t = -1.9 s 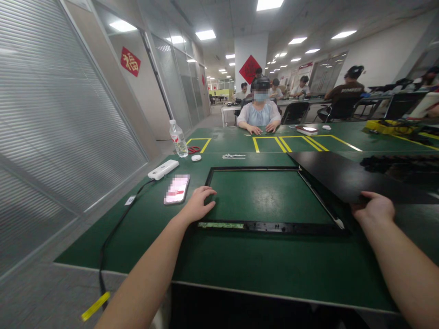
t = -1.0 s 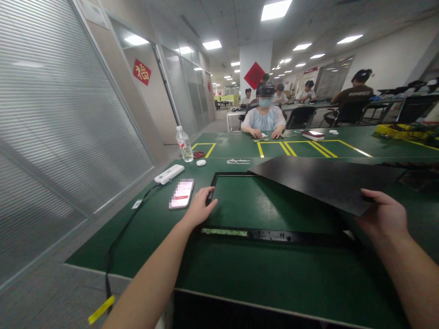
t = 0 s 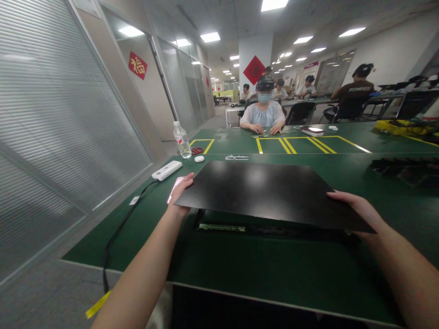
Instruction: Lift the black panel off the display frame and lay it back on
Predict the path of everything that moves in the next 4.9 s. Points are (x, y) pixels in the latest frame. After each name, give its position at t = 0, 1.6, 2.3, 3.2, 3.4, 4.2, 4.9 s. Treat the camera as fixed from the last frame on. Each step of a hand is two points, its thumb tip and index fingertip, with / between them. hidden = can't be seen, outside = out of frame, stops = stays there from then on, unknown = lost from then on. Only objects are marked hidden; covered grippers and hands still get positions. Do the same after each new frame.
left hand: (194, 181)/(194, 174) (210, 189)/(206, 182) (210, 190)/(206, 184) (210, 191)/(206, 185) (211, 191)/(206, 185) (211, 192)/(206, 181) (212, 197)/(213, 188)

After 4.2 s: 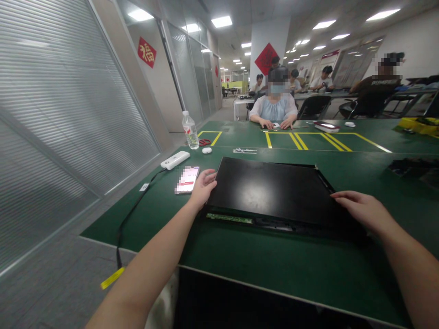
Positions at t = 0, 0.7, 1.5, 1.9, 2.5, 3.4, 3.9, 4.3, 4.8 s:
left hand: (218, 183)/(214, 173) (219, 189)/(220, 180) (222, 193)/(224, 183) (222, 193)/(225, 185) (222, 193)/(225, 185) (222, 193)/(223, 183) (213, 188)/(212, 181) (212, 188)/(216, 185) (213, 182)/(213, 176)
right hand: (337, 198)/(331, 199) (338, 198)/(332, 198) (338, 199)/(332, 199) (338, 199)/(333, 199) (337, 199)/(331, 199) (336, 199)/(331, 200) (347, 195)/(343, 195) (337, 200)/(335, 199) (334, 201)/(332, 200)

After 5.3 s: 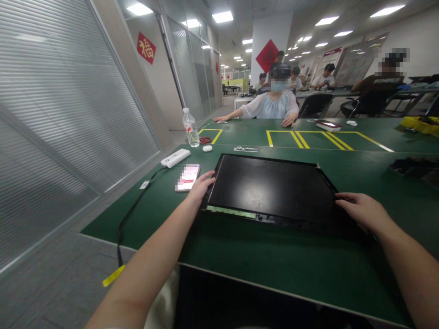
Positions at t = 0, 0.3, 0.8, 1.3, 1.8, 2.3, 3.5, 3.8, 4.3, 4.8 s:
flat black panel: (273, 186) (273, 185) (273, 186) (273, 185) (273, 185) (273, 185) (270, 182) (274, 177) (289, 178) (372, 171)
left hand: (215, 179)/(214, 171) (216, 178)/(214, 172) (222, 180)/(216, 173) (222, 177)/(220, 175) (222, 177)/(221, 175) (223, 178)/(221, 177) (221, 177)/(217, 177) (217, 173)/(214, 171) (215, 170)/(217, 171) (220, 184)/(220, 178)
right hand: (336, 199)/(334, 199) (335, 200)/(334, 198) (335, 200)/(334, 198) (334, 200)/(334, 198) (334, 200)/(333, 199) (335, 200)/(334, 198) (334, 197)/(333, 192) (339, 193)/(339, 189) (361, 188)/(356, 182) (385, 189)/(396, 183)

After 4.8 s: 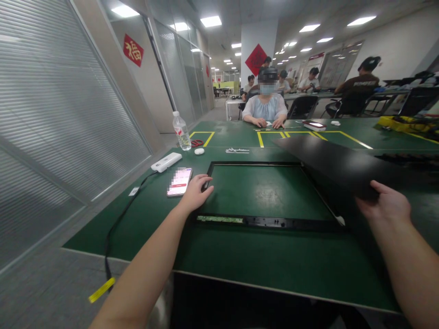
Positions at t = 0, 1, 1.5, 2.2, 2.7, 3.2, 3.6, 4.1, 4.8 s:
flat black panel: (353, 168) (371, 175) (369, 172) (295, 166) (280, 173) (284, 153) (279, 160) (272, 176) (269, 181)
left hand: (212, 187)/(213, 181) (201, 192)/(211, 184) (205, 190)/(211, 183) (201, 172)/(208, 172) (209, 181)/(210, 167) (206, 176)/(199, 159) (208, 178)/(202, 166) (216, 186)/(209, 176) (218, 193)/(211, 175)
right hand: (365, 184)/(374, 178) (369, 198)/(376, 189) (375, 188)/(386, 182) (358, 183)/(365, 181) (340, 190)/(338, 179) (336, 188)/(344, 176) (331, 186)/(337, 177) (321, 189)/(321, 180) (318, 191)/(318, 183)

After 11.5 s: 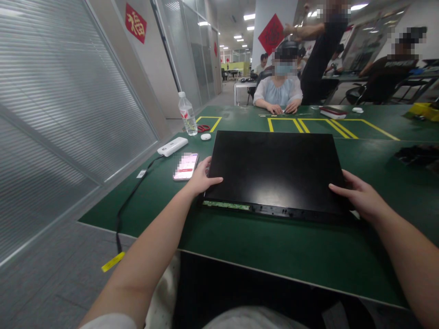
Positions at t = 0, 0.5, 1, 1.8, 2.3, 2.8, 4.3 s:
flat black panel: (276, 169) (276, 169) (276, 170) (275, 171) (275, 173) (273, 176) (272, 178)
right hand: (326, 186)/(329, 170) (326, 186)/(329, 170) (326, 186)/(329, 170) (326, 187)/(326, 173) (325, 188)/(324, 176) (324, 188)/(324, 178) (327, 184)/(327, 180)

